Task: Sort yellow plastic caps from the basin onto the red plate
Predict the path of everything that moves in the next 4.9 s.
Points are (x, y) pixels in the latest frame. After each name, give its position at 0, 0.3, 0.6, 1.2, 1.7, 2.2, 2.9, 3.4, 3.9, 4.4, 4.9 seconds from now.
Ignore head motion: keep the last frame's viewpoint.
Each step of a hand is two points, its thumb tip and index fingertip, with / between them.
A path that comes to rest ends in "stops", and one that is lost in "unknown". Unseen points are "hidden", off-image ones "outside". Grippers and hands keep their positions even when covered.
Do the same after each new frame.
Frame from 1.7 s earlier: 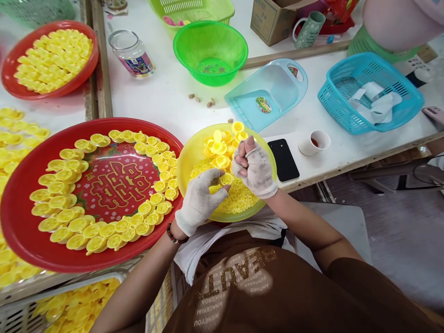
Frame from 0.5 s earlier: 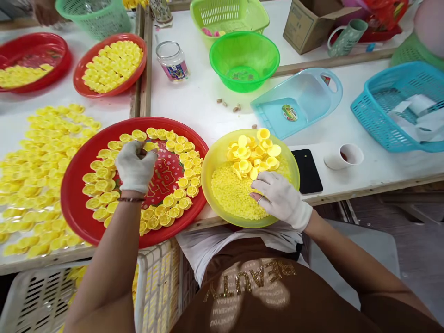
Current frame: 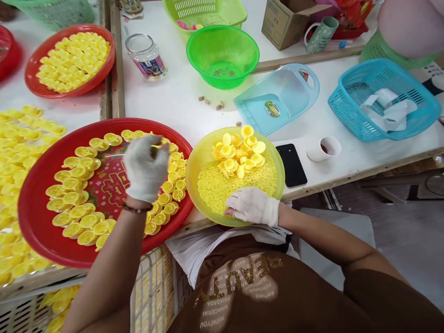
yellow plastic cap: hidden (229, 164) (237, 182) (235, 182) (121, 150) hidden hidden hidden hidden hidden hidden
yellow plastic cap: hidden hidden hidden hidden hidden hidden (238, 177) (242, 184) (239, 186) (227, 182) (231, 181)
left hand: (188, 151)/(189, 150) (231, 168)/(228, 163) (237, 187)/(235, 182) (235, 188)/(233, 180) (131, 152)/(125, 158) unknown
right hand: (224, 214)/(234, 211) (257, 154)/(253, 173) (264, 138)/(254, 161) (258, 145)/(254, 163) (237, 193)/(240, 198) (226, 215)/(236, 210) (262, 134)/(253, 159) (259, 134)/(250, 161) (261, 138)/(250, 163) (230, 171)/(235, 170) (234, 172)/(234, 174)

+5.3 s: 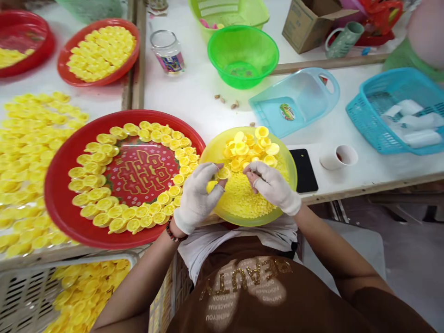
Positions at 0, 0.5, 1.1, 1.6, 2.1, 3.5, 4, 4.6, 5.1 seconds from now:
yellow plastic cap: (223, 172) (127, 140) (139, 137) (139, 137) (139, 137) hidden hidden hidden hidden
yellow plastic cap: hidden hidden hidden (248, 182) (247, 184) (146, 153) (122, 141) hidden hidden
left hand: (220, 179)/(220, 168) (133, 143)/(127, 143) (238, 152)/(236, 143) (245, 188)/(244, 182) (246, 189)/(245, 181) (154, 157)/(146, 152) (133, 149)/(132, 145) (242, 158)/(244, 151) (242, 164)/(242, 155)
right hand: (247, 176)/(244, 177) (245, 195)/(241, 194) (235, 197)/(249, 203) (274, 139)/(264, 163) (278, 138)/(267, 160) (252, 181)/(244, 180) (246, 197)/(240, 194) (247, 181)/(253, 193) (281, 139)/(274, 161)

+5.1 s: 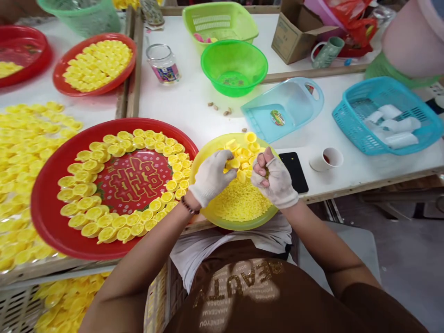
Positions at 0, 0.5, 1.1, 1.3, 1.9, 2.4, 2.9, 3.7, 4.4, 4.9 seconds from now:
yellow plastic cap: (233, 164) (243, 183) (246, 189) (246, 189) (159, 160) hidden hidden hidden hidden hidden
yellow plastic cap: hidden hidden hidden hidden hidden hidden hidden (242, 184) (236, 186) (201, 170)
left hand: (235, 169)/(234, 160) (242, 188)/(241, 180) (244, 193)/(244, 187) (243, 193)/(243, 186) (164, 165)/(155, 160) (184, 168)/(186, 162) (235, 172)/(239, 171) (239, 181)/(238, 187) (232, 182)/(231, 188) (192, 169)/(191, 172)
right hand: (268, 144)/(263, 164) (269, 139)/(257, 161) (266, 151)/(259, 165) (268, 148)/(259, 164) (260, 170)/(258, 178) (230, 218)/(235, 210) (258, 161)/(255, 180) (266, 145)/(259, 164) (239, 185)/(244, 182) (246, 190)/(243, 192)

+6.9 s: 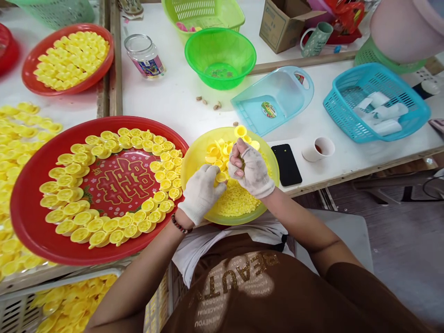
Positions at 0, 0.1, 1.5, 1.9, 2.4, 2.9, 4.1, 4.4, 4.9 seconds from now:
yellow plastic cap: (223, 177) (225, 179) (144, 157) (152, 159) stops
yellow plastic cap: hidden hidden hidden hidden (221, 170) (232, 184) (127, 153) (142, 155) (142, 155)
left hand: (223, 181)/(219, 178) (225, 185)/(223, 179) (145, 162)/(142, 161) (190, 159)/(191, 156) (221, 176)/(219, 167) (232, 190)/(230, 182) (139, 158)/(130, 153) (141, 160)/(138, 152) (238, 176)/(235, 171)
right hand: (239, 133)/(237, 154) (237, 132)/(234, 154) (231, 196)/(235, 201) (221, 214)/(230, 210) (246, 152)/(243, 170) (245, 142)/(240, 164) (235, 191)/(239, 195) (231, 206)/(236, 202) (223, 199)/(236, 205)

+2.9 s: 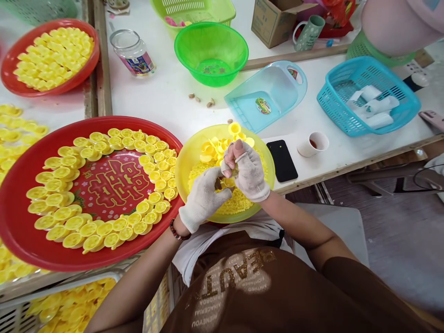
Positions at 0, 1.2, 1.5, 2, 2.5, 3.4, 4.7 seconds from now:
yellow plastic cap: (227, 182) (117, 155) (133, 156) stops
yellow plastic cap: hidden hidden hidden (227, 169) (226, 176) stops
left hand: (228, 188)/(225, 180) (130, 159)/(120, 154) (133, 162)/(130, 153) (233, 174)/(230, 170) (227, 183)/(221, 172) (225, 188)/(220, 180) (217, 183)/(220, 183)
right hand: (238, 140)/(234, 162) (230, 189)/(235, 193) (227, 205)/(233, 200) (219, 198)/(232, 203) (245, 132)/(242, 152) (227, 161)/(231, 171) (226, 161)/(227, 167)

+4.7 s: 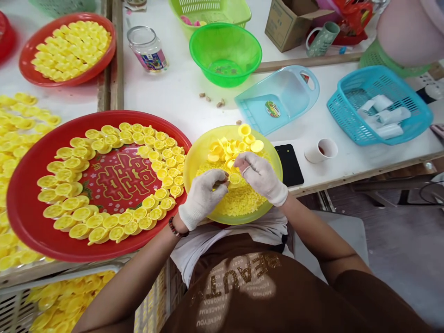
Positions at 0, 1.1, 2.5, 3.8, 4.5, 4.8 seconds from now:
yellow plastic cap: (234, 178) hidden (136, 147) hidden hidden hidden
yellow plastic cap: hidden hidden (234, 175) hidden (128, 151) (128, 151)
left hand: (225, 183)/(227, 183) (136, 153)/(134, 152) (233, 179)/(228, 174) unknown
right hand: (236, 162)/(236, 168) (219, 205)/(225, 198) (256, 142)/(254, 158) (231, 183)/(233, 189) (218, 197)/(229, 202) (254, 146)/(250, 162)

